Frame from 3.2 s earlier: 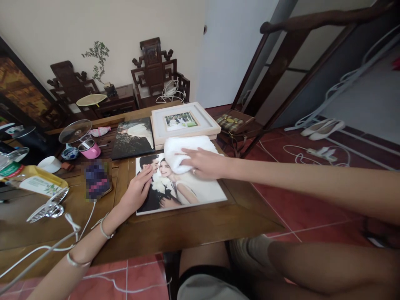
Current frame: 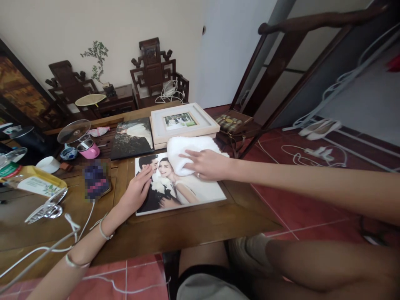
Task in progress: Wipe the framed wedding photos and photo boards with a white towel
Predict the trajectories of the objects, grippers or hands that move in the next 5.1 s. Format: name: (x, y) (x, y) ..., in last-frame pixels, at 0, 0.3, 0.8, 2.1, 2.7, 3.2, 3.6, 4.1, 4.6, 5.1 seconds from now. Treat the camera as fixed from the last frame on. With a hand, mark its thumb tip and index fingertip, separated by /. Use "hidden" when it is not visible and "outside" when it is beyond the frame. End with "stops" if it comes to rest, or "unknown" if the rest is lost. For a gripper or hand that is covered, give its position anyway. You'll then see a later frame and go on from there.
white towel: (191, 153) (196, 179) (186, 171) (181, 169) (198, 152) (207, 181) (198, 161) (208, 181) (199, 169) (230, 197)
right hand: (196, 170)/(184, 166) (202, 203)/(192, 198) (187, 191)/(178, 189) (184, 187)/(179, 185) (207, 164)/(199, 164) (217, 202)/(214, 201) (210, 176)/(201, 176) (217, 201)/(212, 200) (208, 185)/(197, 186) (242, 205)/(240, 219)

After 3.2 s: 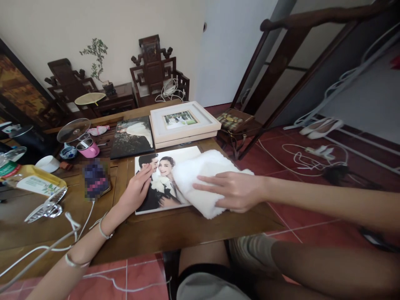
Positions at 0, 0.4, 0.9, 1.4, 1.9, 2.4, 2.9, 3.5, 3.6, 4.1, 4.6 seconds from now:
white towel: (208, 181) (198, 160) (209, 181) (200, 168) (232, 198) (223, 164) (221, 192) (219, 200) (217, 211) (202, 160) (193, 199)
right hand: (218, 202)/(214, 201) (211, 175)/(202, 175) (218, 201)/(213, 200) (208, 185)/(197, 186) (245, 207)/(243, 221) (227, 177)/(215, 180) (217, 198)/(209, 202) (227, 223)/(213, 228) (227, 236)/(212, 241) (210, 177)/(193, 176) (198, 229)/(175, 220)

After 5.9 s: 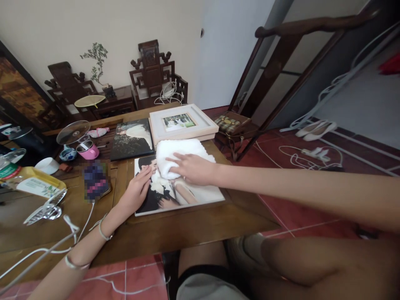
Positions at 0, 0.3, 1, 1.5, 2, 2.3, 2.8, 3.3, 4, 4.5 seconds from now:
white towel: (181, 157) (185, 187) (206, 161) (185, 186) (193, 173) (178, 193) (177, 160) (176, 186) (166, 198) (181, 168)
left hand: (151, 181)/(157, 171) (149, 178)/(156, 168) (149, 178)/(156, 169) (149, 178)/(156, 169) (146, 178)/(153, 169) (147, 179)/(155, 168) (146, 178)/(151, 167) (138, 169)/(138, 159) (132, 165)/(136, 158) (117, 163)/(125, 156)
right hand: (183, 174)/(169, 172) (178, 213)/(168, 208) (202, 174)/(190, 170) (184, 207)/(171, 202) (194, 194)/(184, 190) (181, 219)/(171, 216) (179, 178)/(168, 175) (188, 204)/(179, 208) (179, 222)/(171, 226) (171, 217)/(165, 189)

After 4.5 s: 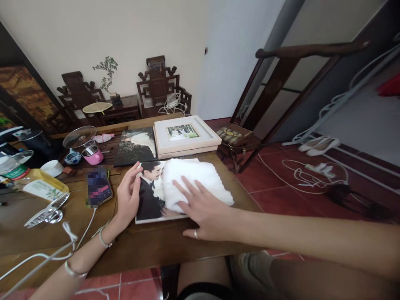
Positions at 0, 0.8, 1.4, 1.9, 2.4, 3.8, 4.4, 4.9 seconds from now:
white towel: (194, 184) (191, 181) (246, 139) (245, 172) (275, 188) (206, 171) (211, 166) (225, 204)
white wedding photo board with yellow stand: (178, 188) (182, 186) (189, 149) (184, 168) (201, 201) (188, 194) stops
left hand: (139, 178)/(145, 170) (128, 183)/(134, 177) (154, 187)/(155, 177) (137, 171)/(146, 171) (155, 173)/(159, 177) (165, 186)/(150, 172) (167, 192)/(163, 177) (166, 191)/(165, 178)
right hand: (185, 230)/(178, 203) (177, 206)/(163, 198) (205, 129)/(215, 129) (224, 127)/(209, 131) (219, 171)/(214, 167) (220, 185)/(195, 187) (222, 175)/(196, 175) (245, 216)/(222, 229)

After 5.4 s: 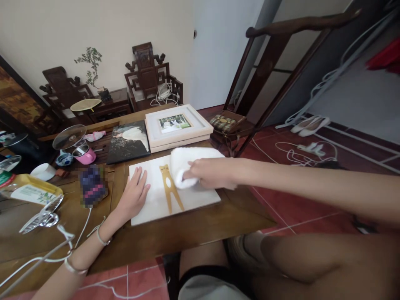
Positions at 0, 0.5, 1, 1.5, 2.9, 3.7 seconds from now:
white towel: (195, 167) (189, 167) (177, 193) (177, 165) (168, 178) (169, 190)
left hand: (148, 186)/(148, 172) (145, 186)/(147, 172) (142, 186)/(143, 172) (143, 187)/(144, 173) (137, 186)/(141, 172) (140, 178)/(143, 172)
right hand: (204, 179)/(186, 184) (194, 182)/(176, 181) (194, 219)/(174, 222) (174, 184)/(161, 179) (169, 200)/(152, 198) (180, 209)/(171, 216)

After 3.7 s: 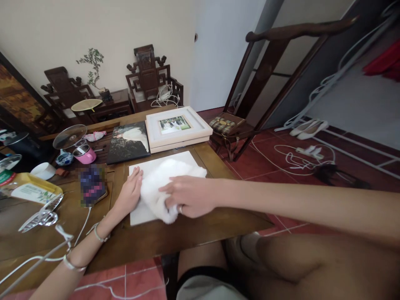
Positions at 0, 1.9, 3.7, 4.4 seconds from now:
white towel: (169, 187) hidden (199, 184) (186, 197)
left hand: (141, 177)/(144, 171) (147, 186)/(148, 174) stops

